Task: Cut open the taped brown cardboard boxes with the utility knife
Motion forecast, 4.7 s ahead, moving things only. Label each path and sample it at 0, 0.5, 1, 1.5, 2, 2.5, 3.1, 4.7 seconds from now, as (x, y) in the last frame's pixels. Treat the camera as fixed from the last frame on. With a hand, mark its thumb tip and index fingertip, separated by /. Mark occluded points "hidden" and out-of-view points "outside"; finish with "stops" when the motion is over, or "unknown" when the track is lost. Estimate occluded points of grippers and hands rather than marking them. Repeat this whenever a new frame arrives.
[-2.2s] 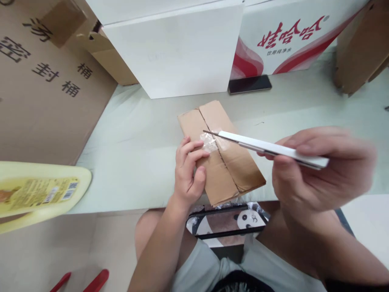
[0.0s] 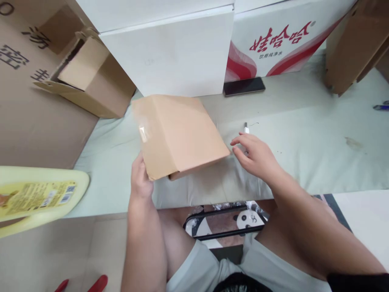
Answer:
white utility knife: (247, 131) (242, 144) (236, 157) stops
small taped brown cardboard box: (179, 136) (193, 137) (188, 140) (188, 143) (195, 144) (193, 159) (184, 127) (383, 49)
left hand: (148, 157)/(157, 150) (132, 159)/(153, 155) (128, 163)/(124, 135) (135, 166)/(135, 139) (169, 156)/(160, 152) unknown
right hand: (235, 148)/(230, 148) (227, 161)/(226, 141) (248, 134)/(239, 141) (244, 134)/(237, 138) (244, 138)/(242, 133) (256, 125)/(252, 128) (240, 137)/(250, 121) (271, 153)/(276, 151)

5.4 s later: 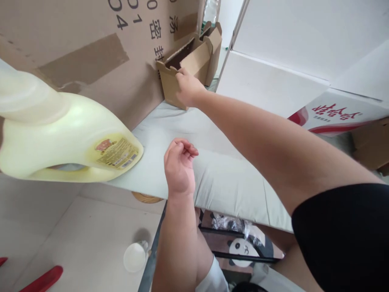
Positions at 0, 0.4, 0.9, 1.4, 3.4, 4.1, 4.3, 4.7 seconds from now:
white utility knife: (291, 181) (291, 181) (291, 181) hidden hidden (279, 171) (303, 161) (375, 178)
small taped brown cardboard box: (182, 73) (224, 156) (257, 171) (253, 156) (268, 160) (280, 161) (284, 162) (296, 169)
left hand: (182, 143)/(186, 149) (194, 144)/(188, 135) (259, 149)/(242, 128) (257, 144)/(239, 142) (257, 164)/(243, 160) (287, 187)/(298, 173) (296, 194)/(302, 174) (316, 212)/(316, 182)
right hand: (179, 94)/(170, 85) (287, 198)/(269, 194) (308, 219)/(305, 214) (290, 187)/(286, 177) (339, 183)/(310, 168) (286, 176)/(282, 167) (311, 167)/(313, 160) outside

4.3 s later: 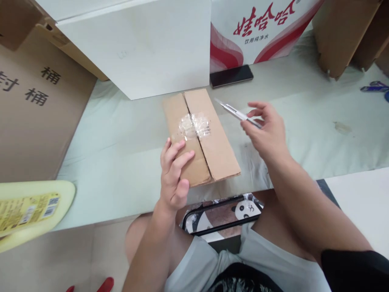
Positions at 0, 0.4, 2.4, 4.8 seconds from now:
white utility knife: (241, 116) (272, 120) (243, 126) (243, 126)
small taped brown cardboard box: (201, 136) (214, 139) hidden (169, 138)
left hand: (188, 184)/(196, 153) (226, 189)/(215, 155) unknown
right hand: (241, 123)/(244, 111) (271, 126)/(284, 117) (231, 138)/(225, 136) (237, 128)/(239, 112)

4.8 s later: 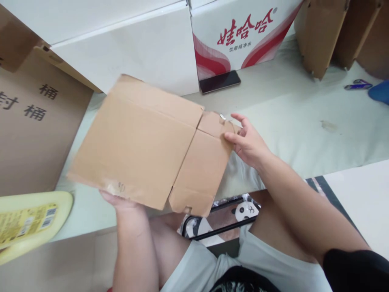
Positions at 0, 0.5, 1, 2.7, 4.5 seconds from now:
small taped brown cardboard box: (158, 146) (307, 4) outside outside outside
bunch of flattened brown cardboard boxes: (319, 39) (319, 39) (319, 39) (333, 11) (314, 25)
left hand: (91, 171)/(107, 155) (101, 167)/(107, 153) (91, 171)/(99, 165) (107, 160)/(118, 161) (89, 159)/(109, 162)
right hand: (223, 134)/(226, 117) (316, 112)/(326, 97) outside outside outside

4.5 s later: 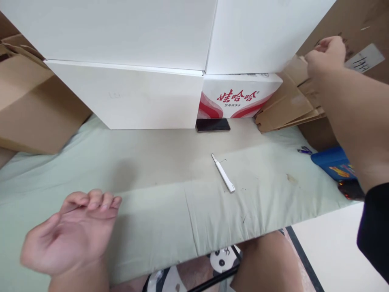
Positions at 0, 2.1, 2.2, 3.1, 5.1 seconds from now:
small taped brown cardboard box: (295, 93) (299, 99) (302, 92) (285, 123) (285, 123)
small taped brown cardboard box: (38, 101) (38, 101) (38, 101) (38, 101) outside
bunch of flattened brown cardboard boxes: (283, 109) (290, 105) (295, 98) (280, 120) (280, 120)
left hand: (58, 210)/(82, 207) (79, 203)/(104, 198) (86, 200)/(109, 197) (76, 208)/(104, 202) (70, 236)/(59, 217)
right hand: (300, 60)/(315, 44) (290, 111)/(286, 104) (289, 108)/(291, 99) (277, 136)/(286, 126) outside

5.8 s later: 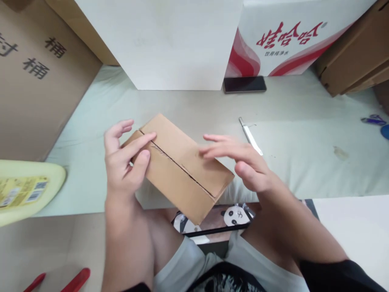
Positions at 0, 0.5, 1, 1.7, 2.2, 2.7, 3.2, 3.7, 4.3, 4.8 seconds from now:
white utility knife: (251, 138) (251, 138) (250, 134) (247, 129) (257, 115) (294, 159) (260, 165) (254, 162) (260, 166) (266, 171)
small taped brown cardboard box: (179, 166) (182, 132) (215, 145) (215, 141) (216, 140) (217, 138) (212, 137) stops
right hand: (235, 174)/(203, 167) (263, 151)/(246, 97) (239, 129)/(229, 122) (246, 133)/(244, 121) (260, 116)/(256, 100) (254, 136)/(243, 130) (231, 147)/(225, 141) (226, 146)/(223, 139) (232, 150)/(227, 146) (234, 153)/(229, 151)

